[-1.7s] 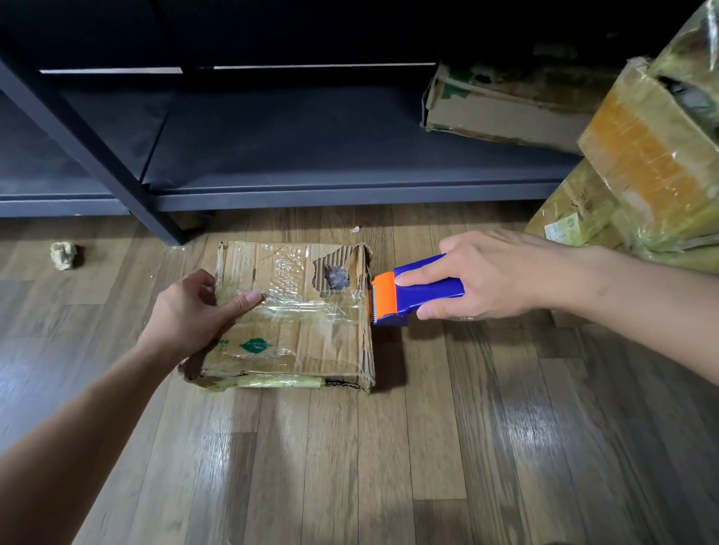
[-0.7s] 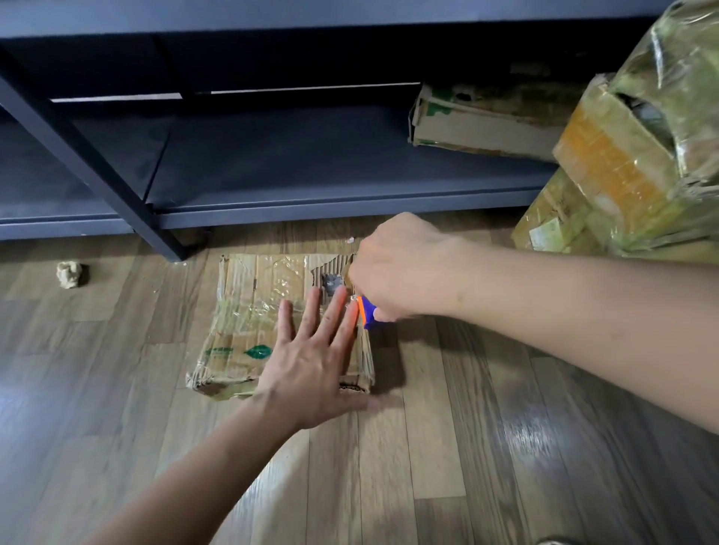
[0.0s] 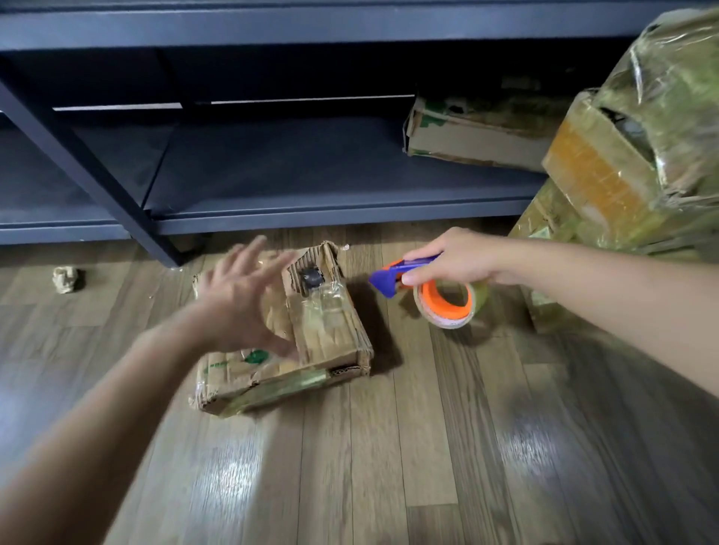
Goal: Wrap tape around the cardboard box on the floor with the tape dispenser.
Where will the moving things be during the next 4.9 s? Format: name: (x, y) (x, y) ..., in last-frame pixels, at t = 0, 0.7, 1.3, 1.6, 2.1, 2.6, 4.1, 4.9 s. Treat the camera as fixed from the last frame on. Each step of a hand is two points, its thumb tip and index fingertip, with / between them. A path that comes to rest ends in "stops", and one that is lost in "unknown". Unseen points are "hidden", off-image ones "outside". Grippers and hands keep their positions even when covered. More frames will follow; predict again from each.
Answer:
small taped cardboard box with green leaf logo: (283, 330) (374, 340) (375, 345) (375, 345) (375, 345) (375, 345) (359, 350) (354, 354)
blue and orange tape dispenser: (427, 287) (389, 258) (333, 273) (325, 277) (326, 279) (329, 278) (351, 280) (392, 253)
left hand: (305, 357)/(292, 247) (348, 352)/(328, 329) (281, 298)/(297, 301) (291, 302)/(299, 303) (287, 310)/(296, 305) (308, 312)/(312, 306) (331, 327)/(325, 271) (313, 288)/(294, 257)
right hand: (397, 277)/(396, 260) (379, 240)/(368, 235) (318, 285)/(298, 251) (312, 287)/(292, 253) (316, 289)/(290, 254) (317, 286)/(289, 257) (346, 293)/(317, 256) (385, 254)/(362, 221)

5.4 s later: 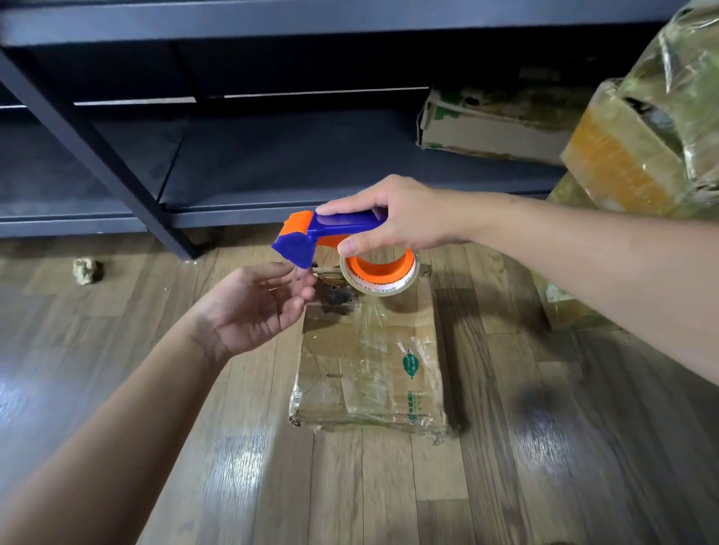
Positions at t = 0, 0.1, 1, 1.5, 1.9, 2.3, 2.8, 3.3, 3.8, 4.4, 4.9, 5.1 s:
small taped cardboard box with green leaf logo: (371, 349) (371, 349) (371, 349) (370, 349) (372, 351) (370, 350) (343, 342) (344, 340) (321, 341) (313, 343) (311, 346) (305, 344)
blue and orange tape dispenser: (349, 242) (350, 244) (340, 286) (341, 286) (345, 287) (380, 284) (342, 282) (347, 277) (416, 280) (392, 274) (432, 284) (424, 286)
left hand: (298, 269)/(312, 274) (296, 274)/(301, 276) (306, 321)/(305, 299) (335, 325)/(334, 319) (325, 323)/(320, 332) (328, 322)/(339, 305) (295, 303)/(298, 329) (287, 288)/(292, 323) (270, 281)/(269, 323) (300, 284)/(274, 326) (284, 283)/(266, 327) (281, 282)/(264, 323)
right hand: (337, 246)/(316, 208) (336, 252)/(315, 211) (331, 296)/(303, 260) (332, 295)/(307, 261) (340, 294)/(310, 259) (375, 293)/(346, 255) (335, 294)/(305, 256) (343, 289)/(312, 250) (417, 292)/(383, 250) (396, 289)/(363, 246) (439, 302)/(410, 255) (425, 303)/(400, 259)

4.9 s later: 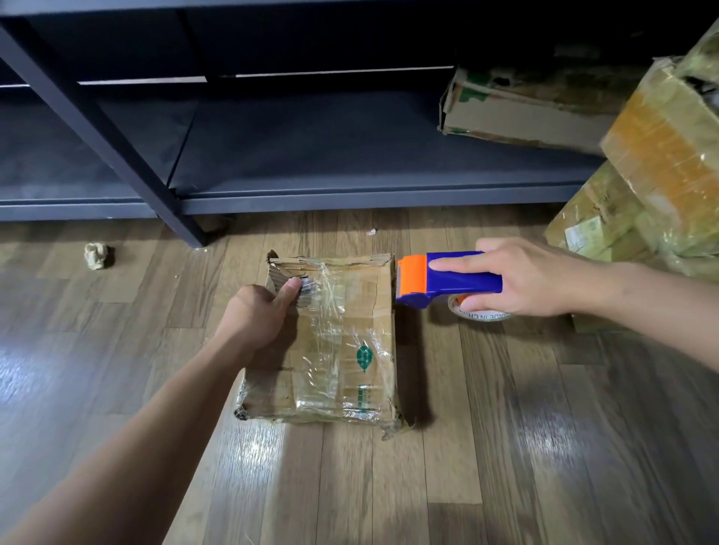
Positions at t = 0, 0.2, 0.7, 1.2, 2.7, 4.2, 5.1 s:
small taped cardboard box with green leaf logo: (322, 343) (317, 341) (353, 336) (335, 351) (327, 350) (355, 353) (348, 343)
blue and orange tape dispenser: (454, 282) (444, 284) (413, 250) (315, 269) (384, 266) (327, 282) (365, 269)
left hand: (296, 275)/(277, 320) (293, 275)/(275, 316) (296, 289)/(318, 322) (284, 284)/(265, 254) (372, 315)/(318, 238) (320, 320)/(319, 327) (300, 308)/(291, 270)
right hand: (460, 301)/(431, 250) (445, 302)/(420, 254) (415, 255)/(385, 212) (297, 273)/(278, 248) (402, 258)/(345, 230) (338, 270)/(291, 244) (378, 274)/(331, 234)

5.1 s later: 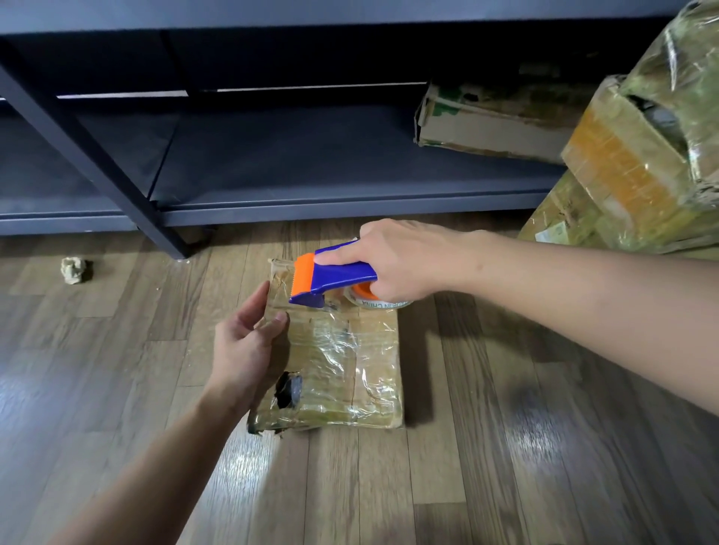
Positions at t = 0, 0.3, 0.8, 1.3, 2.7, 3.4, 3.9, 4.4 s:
small taped cardboard box with green leaf logo: (330, 348) (315, 348) (301, 348) (282, 354) (275, 356) (267, 348) (261, 348) (331, 346)
blue and orange tape dispenser: (345, 275) (314, 283) (312, 281) (348, 282) (363, 263) (373, 285) (405, 294) (376, 257)
left hand: (283, 316)/(274, 279) (261, 296)/(264, 288) (266, 275)/(268, 313) (246, 279)/(248, 324) (252, 294)/(240, 329) (347, 325)/(301, 254) (323, 323)/(307, 260) (296, 291)/(283, 222)
right hand: (358, 280)/(312, 243) (298, 294)/(280, 256) (298, 285)/(283, 254) (332, 289)/(314, 261) (360, 274)/(336, 236) (376, 302)/(346, 259) (410, 311)/(384, 266) (374, 265)/(349, 220)

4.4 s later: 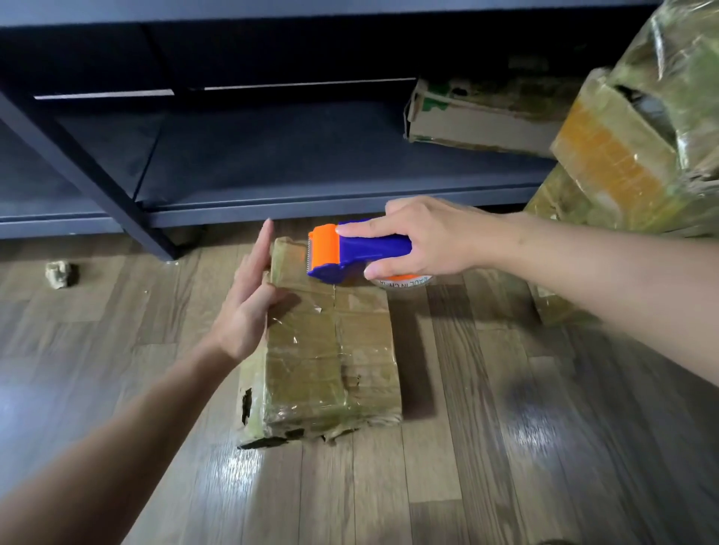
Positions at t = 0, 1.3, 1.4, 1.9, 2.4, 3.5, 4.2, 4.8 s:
small taped cardboard box with green leaf logo: (320, 345) (315, 343) (312, 342) (295, 342) (314, 338) (307, 337) (288, 339) (337, 357)
blue and orange tape dispenser: (365, 254) (322, 247) (315, 249) (346, 248) (374, 246) (410, 247) (409, 246) (341, 280)
left hand: (284, 290)/(270, 220) (304, 279)/(292, 232) (323, 289)/(290, 234) (312, 295)/(260, 246) (339, 284)/(293, 224) (359, 278)/(315, 228) (340, 279)/(306, 246) (285, 303)/(289, 272)
right hand: (362, 262)/(337, 217) (307, 260)/(283, 223) (303, 260)/(279, 222) (333, 261)/(309, 225) (368, 263)/(339, 226) (405, 259)/(378, 221) (406, 264)/(374, 220) (329, 298)/(310, 259)

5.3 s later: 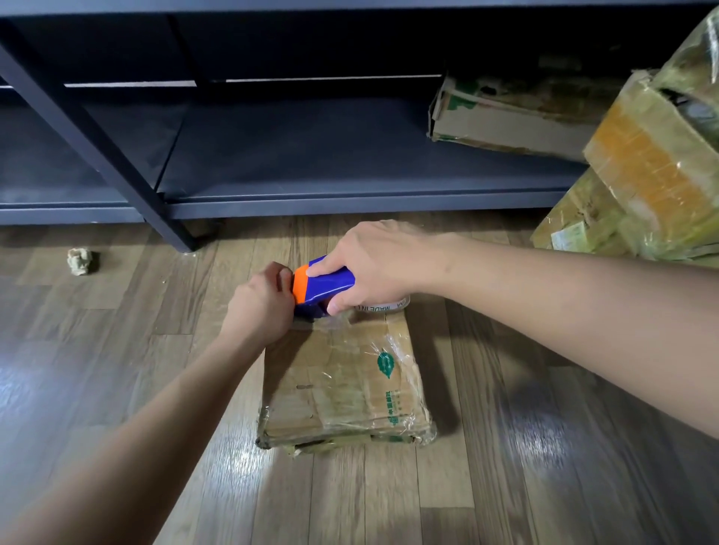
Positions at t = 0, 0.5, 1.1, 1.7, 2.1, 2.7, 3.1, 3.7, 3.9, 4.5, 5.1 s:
small taped cardboard box with green leaf logo: (342, 360) (331, 367) (330, 370) (314, 369) (311, 365) (305, 368) (281, 370) (336, 347) (336, 349) (302, 361) (301, 360)
blue and orange tape dispenser: (339, 285) (356, 290) (395, 296) (392, 295) (416, 292) (405, 293) (417, 296) (394, 259) (368, 265) (311, 278) (364, 272)
left hand: (283, 267)/(287, 278) (289, 270)/(279, 280) (334, 288)/(320, 284) (320, 284)/(295, 289) (355, 304)/(337, 279) (386, 329)/(359, 268) (362, 333)/(328, 272) (338, 296)/(331, 235) (302, 308)/(308, 249) (274, 233)/(274, 265) (295, 239)/(282, 270)
right hand: (321, 299)/(301, 257) (347, 308)/(324, 263) (381, 317)/(358, 274) (391, 320)/(362, 271) (411, 312)/(382, 268) (390, 314)/(368, 270) (405, 322)/(383, 272) (386, 273)/(363, 227) (355, 283)/(332, 234) (288, 290)/(277, 248) (346, 288)/(323, 245)

